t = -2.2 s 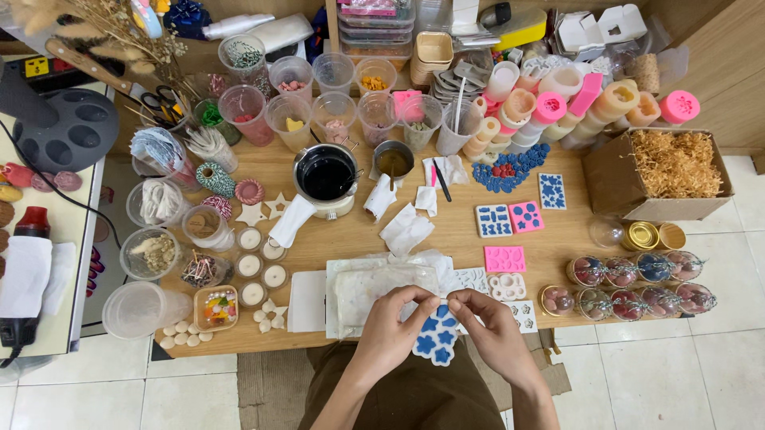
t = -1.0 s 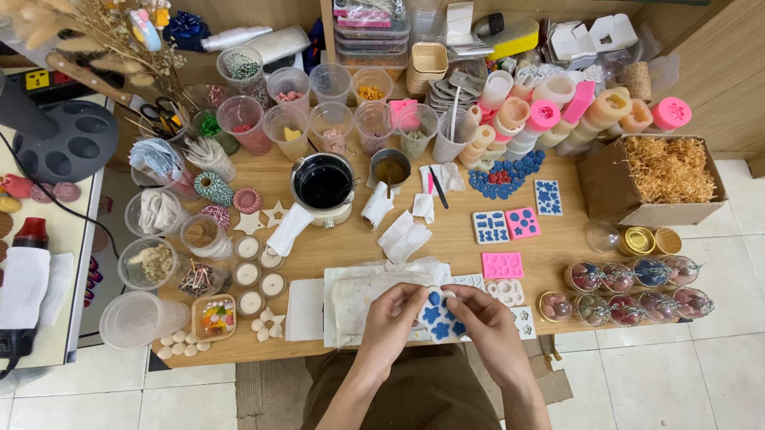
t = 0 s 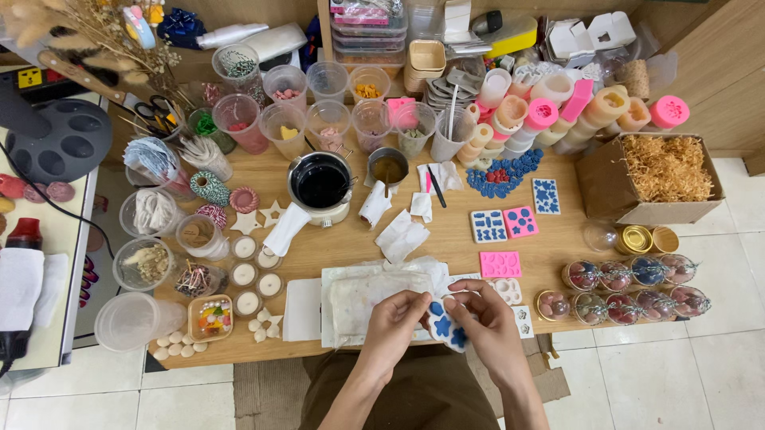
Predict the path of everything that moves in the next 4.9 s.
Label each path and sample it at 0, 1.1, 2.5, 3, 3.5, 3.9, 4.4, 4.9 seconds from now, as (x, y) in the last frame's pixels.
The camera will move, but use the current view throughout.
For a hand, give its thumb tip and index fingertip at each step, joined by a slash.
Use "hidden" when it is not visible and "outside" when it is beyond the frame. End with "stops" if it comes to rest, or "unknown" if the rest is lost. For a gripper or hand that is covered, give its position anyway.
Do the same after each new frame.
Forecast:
white flower-shaped silicone mold: (445, 324) (435, 311) (407, 330) (410, 327) (401, 317) (417, 301) (454, 281) (442, 289)
white rectangular mold with blue snowflake shapes: (545, 196) (545, 196) (545, 196) (540, 194) (554, 211) (547, 247) (544, 254) (544, 254)
small blue wax flower: hidden (433, 298) (505, 199) hidden hidden hidden hidden hidden
left hand: (427, 296)/(434, 311) (427, 289)/(429, 306) (382, 314)/(382, 321) (383, 312)/(383, 319) (376, 300)/(376, 308) (390, 284)/(394, 291) (423, 261)/(429, 268) (421, 277)/(425, 271)
right hand: (449, 303)/(449, 290) (444, 304)/(446, 290) (511, 195)/(515, 194) (532, 192)/(559, 184) (537, 216)/(585, 203) (532, 249)/(575, 237) (469, 276)/(473, 249) (446, 296)/(454, 271)

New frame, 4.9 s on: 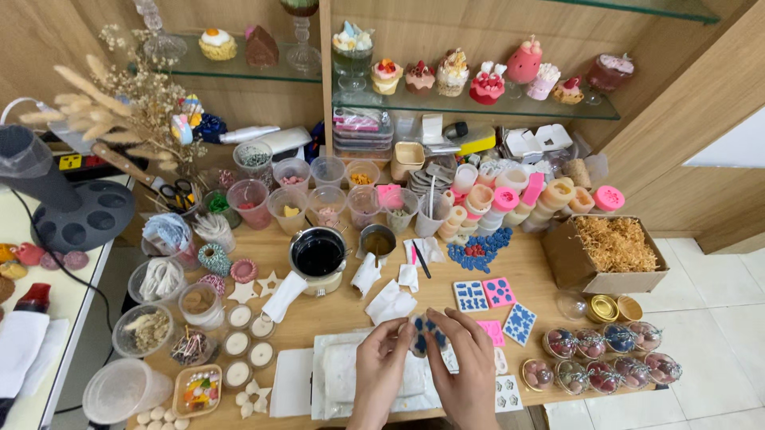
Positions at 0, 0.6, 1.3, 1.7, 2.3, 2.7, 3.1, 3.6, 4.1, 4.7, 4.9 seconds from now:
white flower-shaped silicone mold: (427, 336) (424, 342) (434, 346) (433, 362) (430, 350) (448, 359) (434, 383) (421, 388) (429, 372) (425, 362) (425, 329)
small blue wax flower: hidden (421, 326) (425, 336) (436, 345) (437, 332) (496, 309) (516, 291) (495, 267) (494, 264) hidden hidden
left hand: (410, 329)/(413, 325) (410, 325)/(420, 327) (417, 328)/(424, 340) (426, 335)/(432, 344) (421, 324)/(427, 340) (425, 335)/(428, 351) (412, 366)/(411, 373) (397, 372)/(396, 378) (409, 354)/(409, 360) (404, 348)/(405, 355) (405, 326)/(406, 329)
right hand: (429, 338)/(433, 315) (421, 338)/(429, 319) (424, 346)/(432, 324) (434, 354)/(443, 337) (443, 343)/(444, 329) (502, 324)/(504, 313) (519, 296)/(522, 294) (497, 264)/(500, 261) (503, 264)/(505, 255) (508, 263)/(510, 255) (501, 260)/(504, 255)

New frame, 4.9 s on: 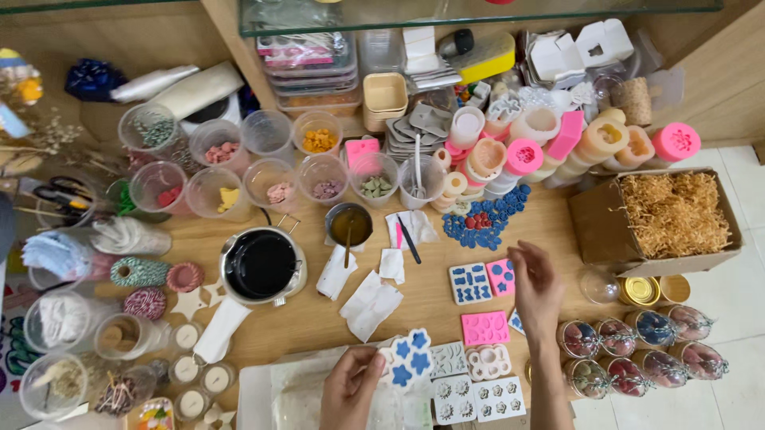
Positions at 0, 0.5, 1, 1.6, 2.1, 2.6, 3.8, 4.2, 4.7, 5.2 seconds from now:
white flower-shaped silicone mold: (406, 360) (407, 412) (398, 414) (399, 415) (400, 415) (402, 413) (395, 403) (389, 405) (362, 380) (358, 374)
small blue wax flower: hidden hidden hidden outside outside outside (393, 429) outside (367, 398) (363, 392)
left hand: (379, 360)/(381, 358) (382, 416)/(385, 397) outside/(377, 408) outside/(388, 424) outside/(388, 425) outside/(388, 428) outside/(383, 424) outside/(379, 423) (351, 406)/(364, 400) (346, 403)/(361, 395)
right hand: (515, 258)/(519, 246) (414, 402)/(421, 355) (430, 425)/(422, 391) outside/(421, 403) outside/(427, 395) outside/(430, 396) outside/(438, 390) outside/(430, 406) outside/(409, 412) outside/(400, 410)

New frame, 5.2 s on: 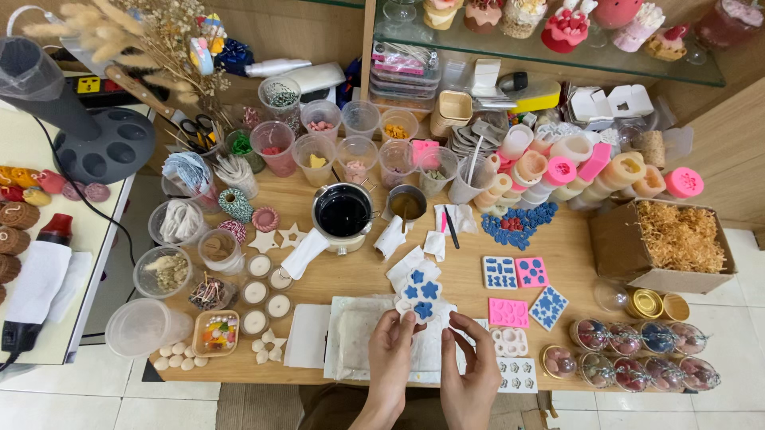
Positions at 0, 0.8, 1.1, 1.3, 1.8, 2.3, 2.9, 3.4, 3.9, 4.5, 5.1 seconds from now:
white flower-shaped silicone mold: (421, 295) (432, 299) (436, 300) (434, 300) (402, 295) (408, 308) (390, 306) (408, 314) (414, 315) (420, 314) (428, 312)
small blue wax flower: (423, 309) (438, 315) (445, 313) (443, 314) (450, 322) (438, 329) (422, 338) hidden hidden hidden hidden
left hand: (411, 313)/(420, 314) (427, 320)/(432, 322) (434, 323)/(435, 323) (434, 323)/(434, 327) (396, 314)/(398, 318) (401, 323)/(399, 332) (382, 319)/(382, 329) (399, 329)/(399, 339) (409, 331)/(410, 340) (411, 333)/(414, 339) (416, 329)/(419, 333)
right hand: (446, 334)/(457, 317) (435, 328)/(447, 305) (443, 324)/(450, 306) (449, 322)/(454, 306) (474, 322)/(450, 312) (436, 332)/(431, 321) (425, 345)/(429, 325) (415, 340)/(428, 320) (421, 338)/(435, 320) (426, 337)/(437, 325) (444, 340)/(449, 326)

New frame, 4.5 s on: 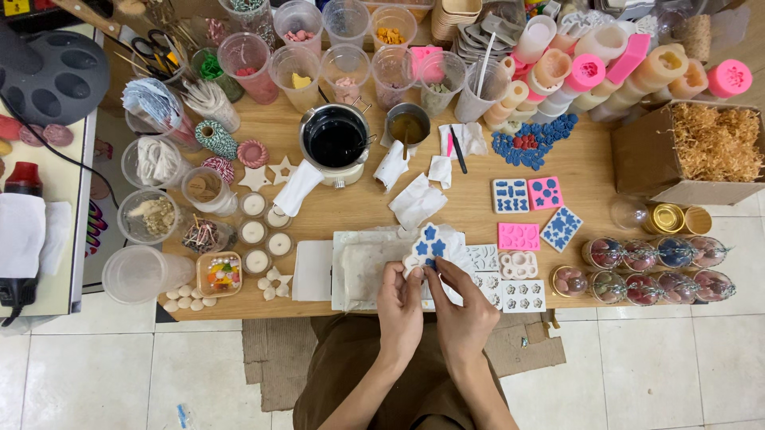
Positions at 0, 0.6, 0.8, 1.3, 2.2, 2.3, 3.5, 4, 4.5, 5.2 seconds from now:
white flower-shaped silicone mold: (426, 248) (434, 246) (431, 244) (427, 250) (426, 250) (426, 251) (393, 239) (387, 237) (390, 239) (395, 241)
small blue wax flower: hidden hidden hidden (429, 265) (431, 267) (431, 266) (442, 274) (438, 270) stops
left hand: (416, 268)/(419, 274) (422, 264)/(425, 268) (426, 266)/(424, 263) (422, 266)/(423, 258) (423, 268)/(423, 259) (424, 268)/(425, 260) (392, 261)/(393, 266) (383, 259)/(385, 264) (388, 259)/(388, 264) (391, 261)/(391, 266)
right hand: (433, 272)/(445, 260) (453, 274)/(458, 260) (450, 271)/(443, 261) (441, 274)/(436, 264) (440, 275)/(440, 264) (441, 273)/(439, 262) (450, 278)/(450, 268) (446, 269)/(448, 261) stops

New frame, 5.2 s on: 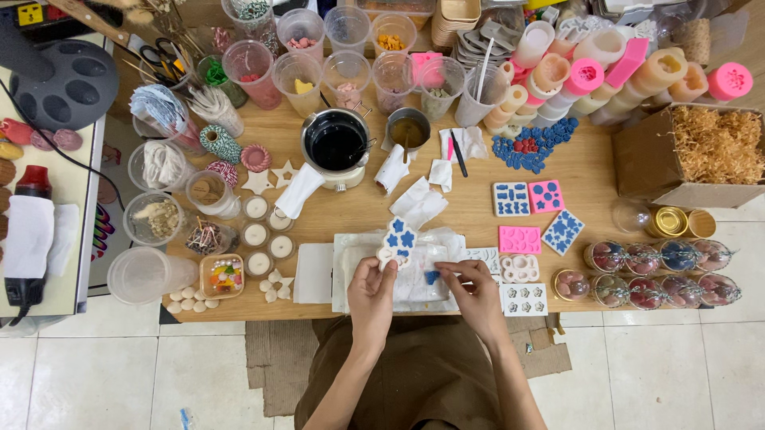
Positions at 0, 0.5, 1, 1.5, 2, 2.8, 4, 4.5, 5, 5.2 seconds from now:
white flower-shaped silicone mold: (397, 242) (420, 254) (424, 256) (426, 258) (439, 252) (439, 247) (443, 252) (398, 241) stops
small blue wax flower: hidden hidden hidden (425, 272) (439, 266) (443, 262) (437, 273) (461, 273) (437, 281) (438, 282)
left hand: (393, 262)/(393, 267) (414, 271)/(412, 271) (414, 269)/(414, 261) (415, 267)/(418, 257) (425, 267)/(425, 257) (427, 270)/(427, 259) (428, 272)/(432, 266) (388, 256)/(391, 251) stops
right hand: (445, 274)/(439, 263) (445, 266)/(448, 249) (443, 272)/(452, 252) (443, 277)/(471, 274) (448, 272)/(464, 258) (433, 281)/(440, 262) (443, 280)/(448, 264) (465, 280)/(468, 270) (440, 289)/(447, 273) (443, 289)/(458, 267)

